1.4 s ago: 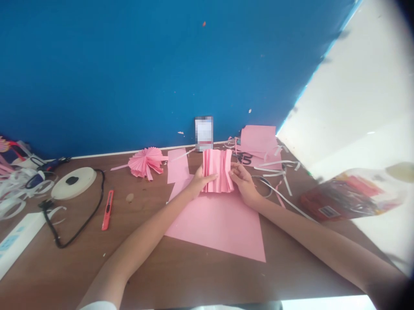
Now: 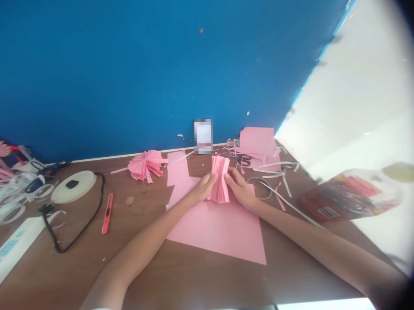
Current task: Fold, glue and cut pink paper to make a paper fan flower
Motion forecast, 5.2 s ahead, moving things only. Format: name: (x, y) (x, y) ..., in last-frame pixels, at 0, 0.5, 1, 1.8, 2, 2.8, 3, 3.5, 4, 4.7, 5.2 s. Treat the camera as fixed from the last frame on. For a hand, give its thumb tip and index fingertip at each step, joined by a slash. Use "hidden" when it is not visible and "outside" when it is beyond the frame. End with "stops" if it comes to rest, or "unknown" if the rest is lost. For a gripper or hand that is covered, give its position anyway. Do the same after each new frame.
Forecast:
left hand: (219, 175)/(225, 171) (217, 171)/(219, 167) (220, 175)/(226, 168) (215, 170)/(220, 168) (218, 172)/(222, 170) (219, 169)/(217, 177) (214, 168)/(210, 178) (216, 170)/(219, 169) (221, 178)/(222, 167) (218, 173)/(223, 172) (220, 177)/(215, 174)

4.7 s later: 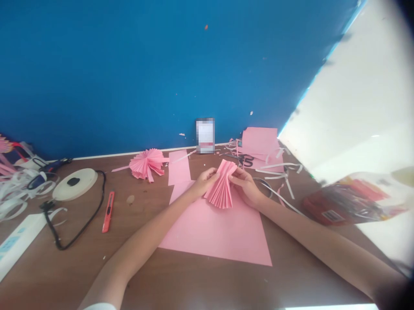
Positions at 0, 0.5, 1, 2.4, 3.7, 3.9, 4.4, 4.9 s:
left hand: (220, 173)/(224, 172) (222, 177)/(217, 174) (220, 175)/(218, 180) (217, 171)/(214, 175) (225, 180)/(226, 167) (221, 175)/(222, 167) (224, 178)/(223, 169) (224, 178)/(225, 168)

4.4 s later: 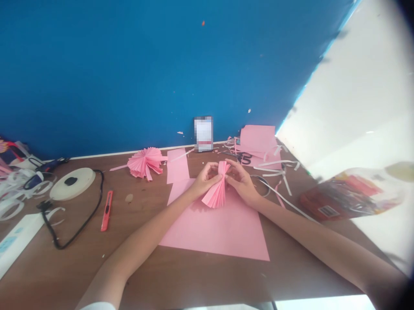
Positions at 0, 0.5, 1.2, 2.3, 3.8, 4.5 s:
small stack of pink paper: (257, 143) (257, 143) (257, 143) (257, 143) (257, 143) (272, 151)
left hand: (223, 176)/(221, 167) (222, 176)/(224, 166) (226, 190)/(231, 181) (218, 201)/(231, 181) (218, 182)/(222, 188) (217, 178)/(216, 188)
right hand: (227, 176)/(227, 160) (231, 171)/(229, 164) (233, 170)/(235, 160) (241, 167)/(239, 160) (229, 168)/(224, 166) (245, 151)/(243, 147)

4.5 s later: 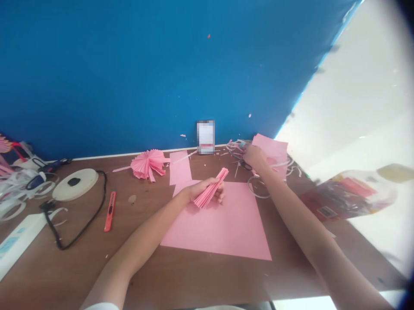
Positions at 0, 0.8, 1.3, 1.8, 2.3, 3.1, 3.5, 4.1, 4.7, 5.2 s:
blue and red glue stick: (241, 145) (245, 146) (238, 140) (216, 168) (219, 169) (220, 168) (221, 172) (219, 168) stops
small stack of pink paper: (272, 153) (281, 155) (277, 156) stops
left hand: (219, 179)/(218, 188) (219, 177)/(218, 187) (218, 175)/(214, 178) (210, 165)/(209, 168) (213, 167)/(214, 168) (213, 167)/(212, 170) (214, 168)/(213, 171) (210, 164)/(211, 169) stops
right hand: (245, 154)/(244, 150) (253, 149)/(250, 144) (238, 145)/(235, 139) (214, 168)/(208, 164) (215, 168)/(213, 164) (220, 148)/(222, 148) (228, 135)/(227, 137) (231, 145)/(230, 144) (232, 149)/(229, 143) (226, 152)/(223, 154)

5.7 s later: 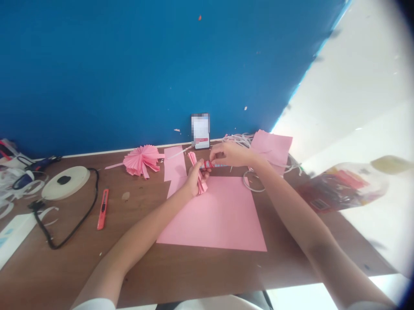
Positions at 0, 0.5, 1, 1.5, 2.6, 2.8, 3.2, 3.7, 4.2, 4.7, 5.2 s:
blue and red glue stick: (211, 164) (214, 164) (212, 167) (205, 170) (203, 171) (202, 170) (202, 170) (197, 169) stops
right hand: (214, 161)/(213, 163) (223, 141)/(224, 138) (221, 173)/(207, 164) (217, 162)/(218, 169) (233, 127)/(233, 130) (235, 128)/(235, 130) (223, 139)/(221, 136) (220, 146)/(216, 144) (205, 162)/(204, 163) (205, 162)/(206, 162) (212, 162)/(212, 163)

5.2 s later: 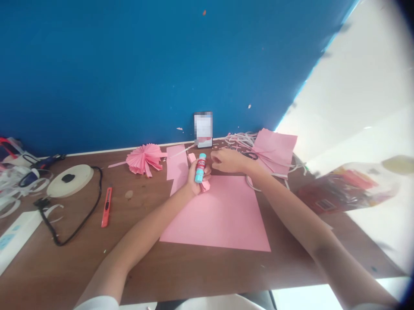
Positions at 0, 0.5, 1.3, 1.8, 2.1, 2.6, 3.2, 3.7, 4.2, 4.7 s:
blue and red glue stick: (201, 168) (202, 169) (203, 169) (204, 169) (204, 169) (207, 170) (208, 167) (205, 164) (204, 161) (202, 160)
left hand: (201, 159)/(205, 164) (202, 158)/(207, 165) (203, 158)/(214, 160) (205, 159)/(217, 160) (204, 159)/(217, 158) (206, 159)/(220, 160) (207, 158)/(218, 164) (207, 160)/(208, 162) (207, 160)/(208, 164) (207, 164)/(207, 162)
right hand: (216, 162)/(215, 163) (215, 162)/(216, 164) (219, 147)/(217, 142) (240, 122)/(240, 118) (230, 137)/(230, 137) (239, 146)/(247, 147) (238, 120)/(239, 123) (245, 116)/(245, 118) (258, 112)/(260, 114) (270, 115)/(272, 115)

